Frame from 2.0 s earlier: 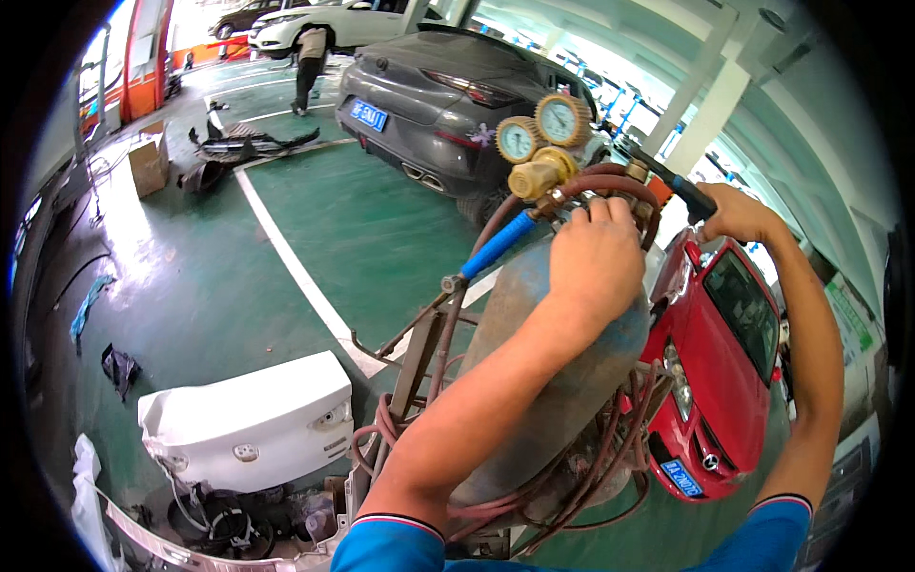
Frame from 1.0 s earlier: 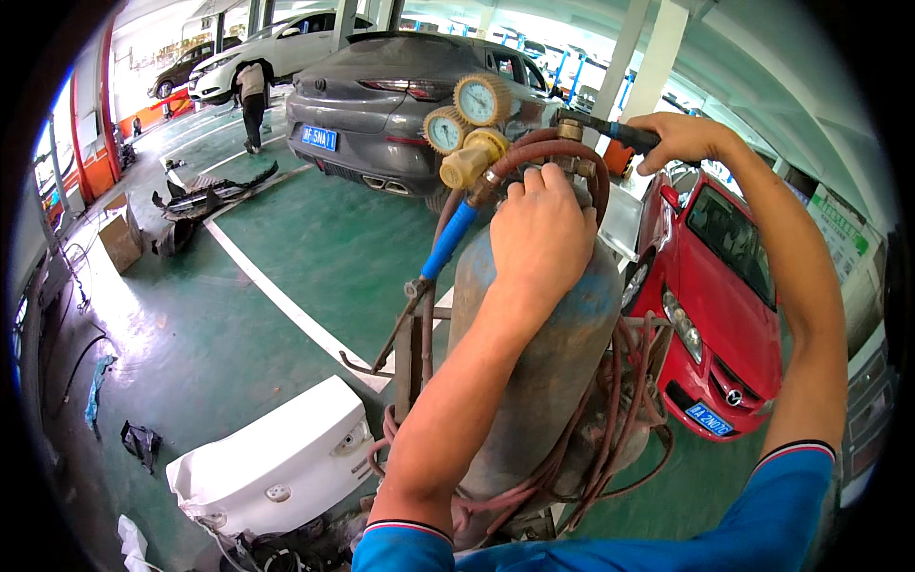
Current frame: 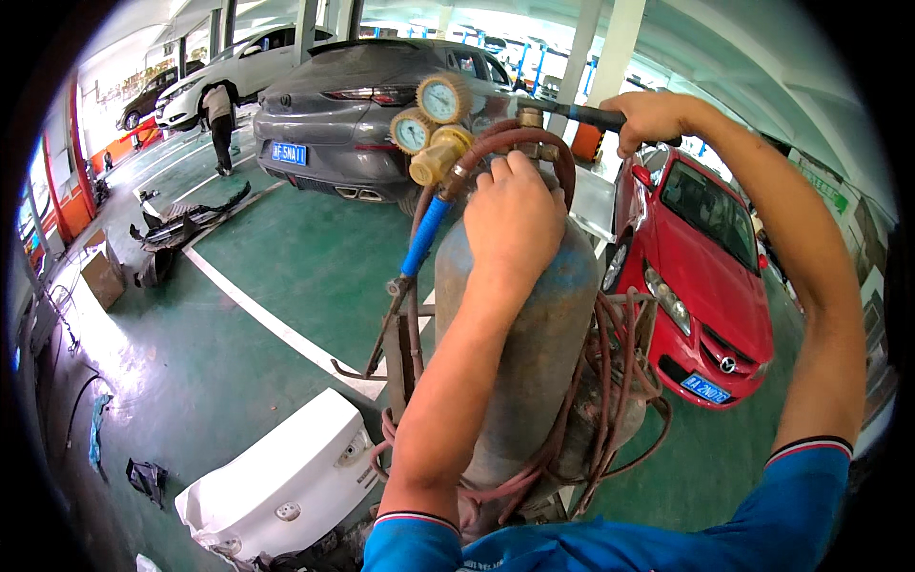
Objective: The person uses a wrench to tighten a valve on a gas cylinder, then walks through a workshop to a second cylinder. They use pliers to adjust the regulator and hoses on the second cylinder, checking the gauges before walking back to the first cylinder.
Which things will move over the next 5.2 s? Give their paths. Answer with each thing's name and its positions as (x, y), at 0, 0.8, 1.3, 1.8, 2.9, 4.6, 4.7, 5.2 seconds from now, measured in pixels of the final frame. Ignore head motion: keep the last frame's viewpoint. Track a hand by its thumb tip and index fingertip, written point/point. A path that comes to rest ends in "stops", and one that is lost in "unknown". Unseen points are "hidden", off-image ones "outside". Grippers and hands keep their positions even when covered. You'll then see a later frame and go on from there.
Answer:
blue-handled pliers: (579, 113) (674, 240) (679, 433) (674, 474) outside (647, 350) (640, 342) (565, 292)
left hand: (556, 193)/(518, 172) (486, 265)/(444, 224) (359, 508)/(353, 504) outside outside (614, 482)/(614, 489) (617, 480)/(618, 487) (617, 403)/(619, 409)
right hand: (632, 155)/(625, 140) (673, 268)/(661, 264) (683, 444)/(656, 439) (673, 486)/(662, 484) outside (653, 359)/(652, 360) (642, 348)/(643, 350) (575, 297)/(574, 300)

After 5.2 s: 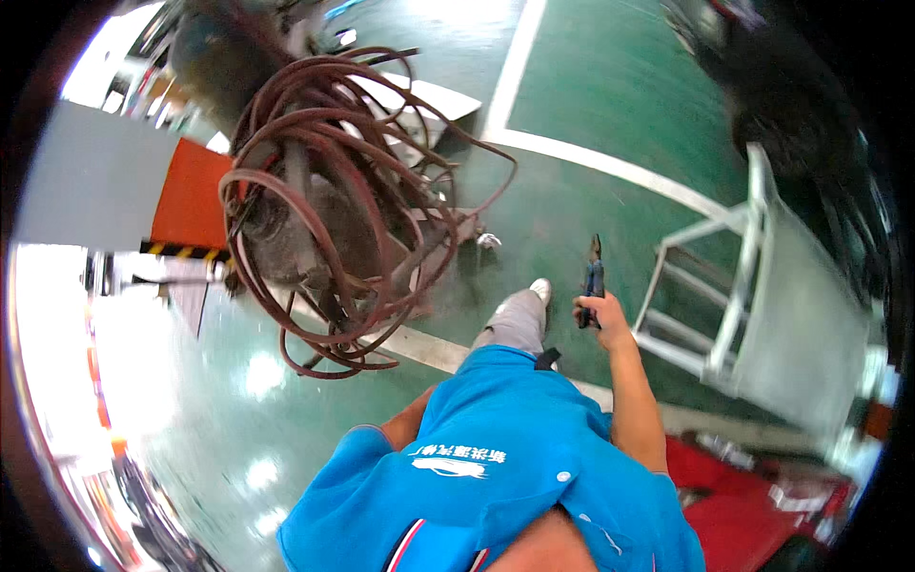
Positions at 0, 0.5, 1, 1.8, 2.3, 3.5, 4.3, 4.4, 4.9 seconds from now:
blue-handled pliers: (593, 282) (622, 128) (520, 150) (291, 239) (286, 220) (292, 255) (289, 265) (288, 262) (303, 270)
left hand: (459, 396)/(454, 400) (503, 335)/(501, 339) (551, 445)/(556, 453) (275, 348)/(273, 341) (254, 298)/(245, 279) (257, 256)/(261, 200) (255, 256)/(263, 201) (256, 256)/(264, 202) (263, 256)/(267, 201)
right hand: (584, 299)/(584, 301) (610, 155)/(601, 141) (536, 187)/(511, 172) (316, 279)/(275, 214) (305, 265)/(276, 204) (272, 307)/(289, 252) (260, 314)/(280, 277) (258, 311)/(278, 276) (294, 327)/(287, 270)

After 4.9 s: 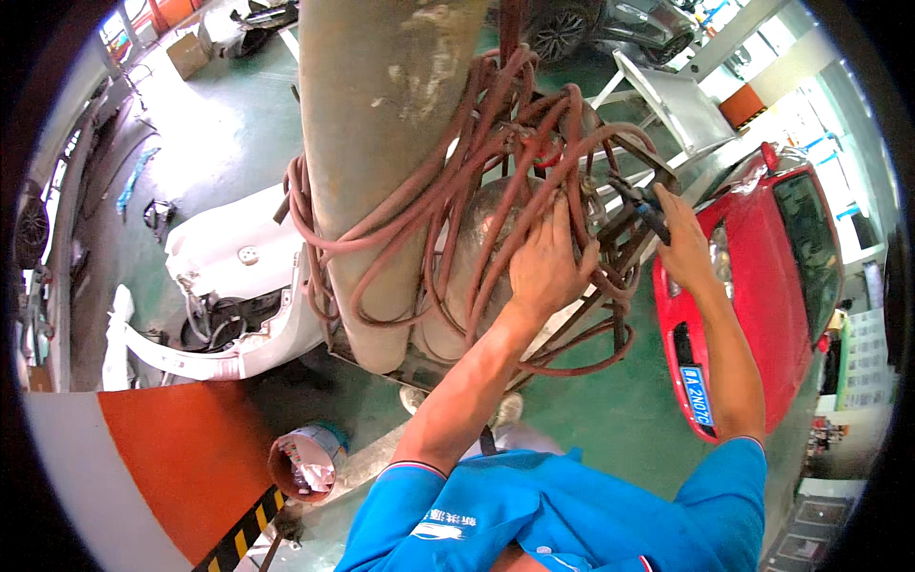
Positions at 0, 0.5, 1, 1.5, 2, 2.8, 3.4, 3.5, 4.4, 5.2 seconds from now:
blue-handled pliers: (638, 204) (679, 340) (657, 365) (622, 223) (559, 132) (481, 92) (299, 28) (291, 30) (218, 38) (189, 35)
left hand: (592, 246)/(555, 193) (539, 230)/(498, 185) (664, 295)/(656, 271) (657, 198)/(639, 172) (570, 103)/(543, 95) (352, 30)/(334, 32) (304, 111)/(308, 115) (281, 107)/(283, 112) (170, 94)/(171, 102) (128, 85)/(128, 89)
right hand: (668, 241)/(663, 186) (671, 361)/(673, 347) (655, 375)/(656, 376) (629, 236)/(629, 233) (564, 141)/(564, 143) (489, 92)/(491, 97) (312, 24)/(314, 27) (303, 30)/(305, 32) (220, 38)/(221, 39) (190, 56)/(192, 56)

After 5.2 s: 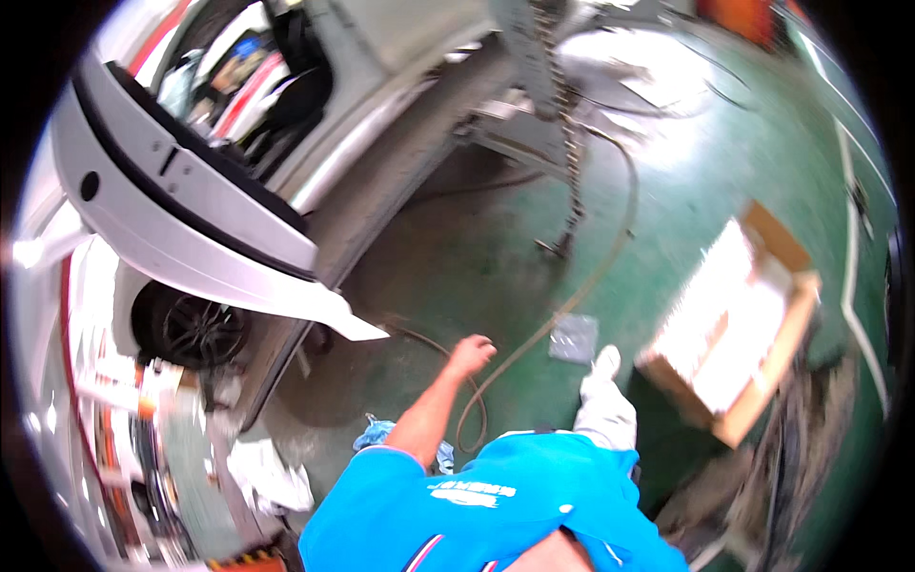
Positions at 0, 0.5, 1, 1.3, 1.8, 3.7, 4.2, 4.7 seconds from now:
blue-handled pliers: (701, 446) (728, 252) (765, 158) (774, 120) (780, 78) outside hidden hidden
left hand: (493, 355)/(491, 349) (544, 329)/(538, 336) (659, 143)/(655, 146) (639, 138)/(632, 144) (690, 99)/(688, 105) outside/(640, 2) outside outside
right hand: (623, 500)/(624, 503) (738, 305)/(734, 305) (751, 227)/(750, 228) (772, 221)/(771, 225) (793, 140)/(793, 139) (674, 1)/(676, 3) outside outside

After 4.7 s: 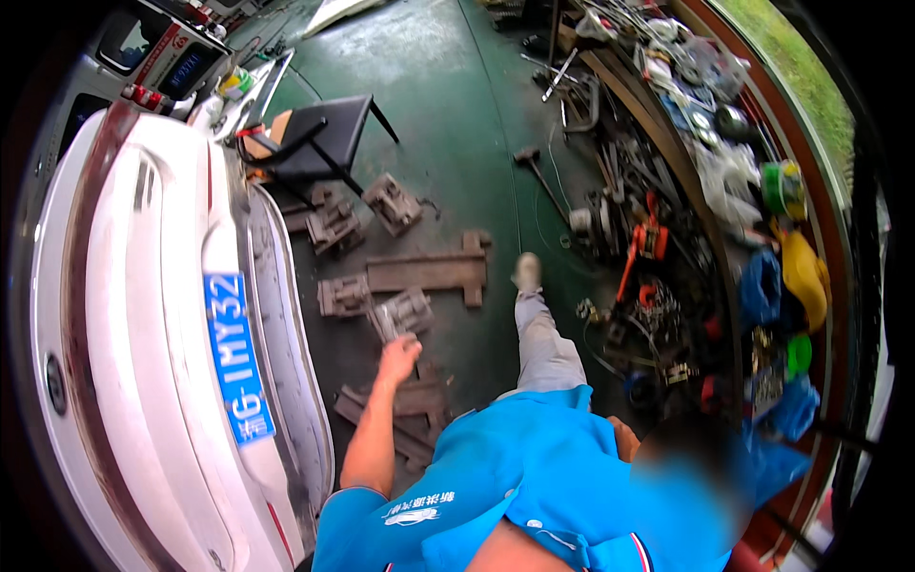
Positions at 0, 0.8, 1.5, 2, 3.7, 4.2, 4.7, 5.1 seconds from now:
blue-handled pliers: hidden hidden (496, 52) outside outside stops
left hand: (416, 347)/(412, 339) (412, 193)/(414, 199) (361, 52)/(362, 55) (371, 41)/(372, 45) outside outside outside outside
right hand: (595, 426)/(599, 428) (576, 135)/(582, 137) (484, 34)/(492, 40) outside outside outside outside outside

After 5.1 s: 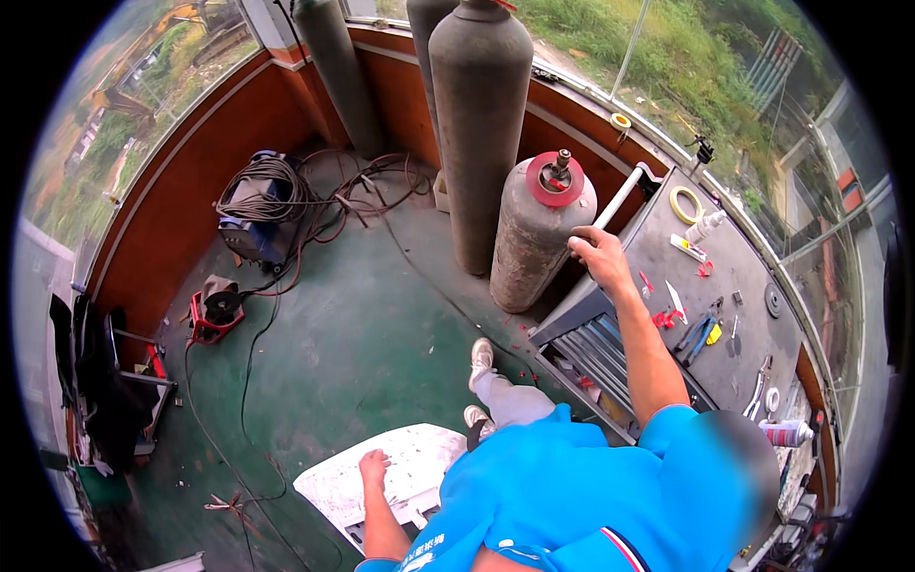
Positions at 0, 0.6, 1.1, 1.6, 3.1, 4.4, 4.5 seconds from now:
red tape ring: (555, 179) (556, 188) (561, 178) (552, 153) (550, 219) (658, 261) (646, 245)
red tape ring: (500, 4) (500, 4) (500, 4) (500, 4) outside (654, 265) (654, 265)
left hand: (383, 451)/(386, 451) (377, 393)/(379, 395) (358, 363)/(358, 365) (419, 47)/(418, 27) outside (589, 263)/(601, 254) (551, 232)/(565, 235)
right hand: (571, 243)/(570, 234) (576, 193)/(596, 185) (581, 178)/(583, 179) (583, 164)/(577, 158) (576, 229)/(574, 221) (668, 285)/(680, 283) (558, 223)/(565, 213)

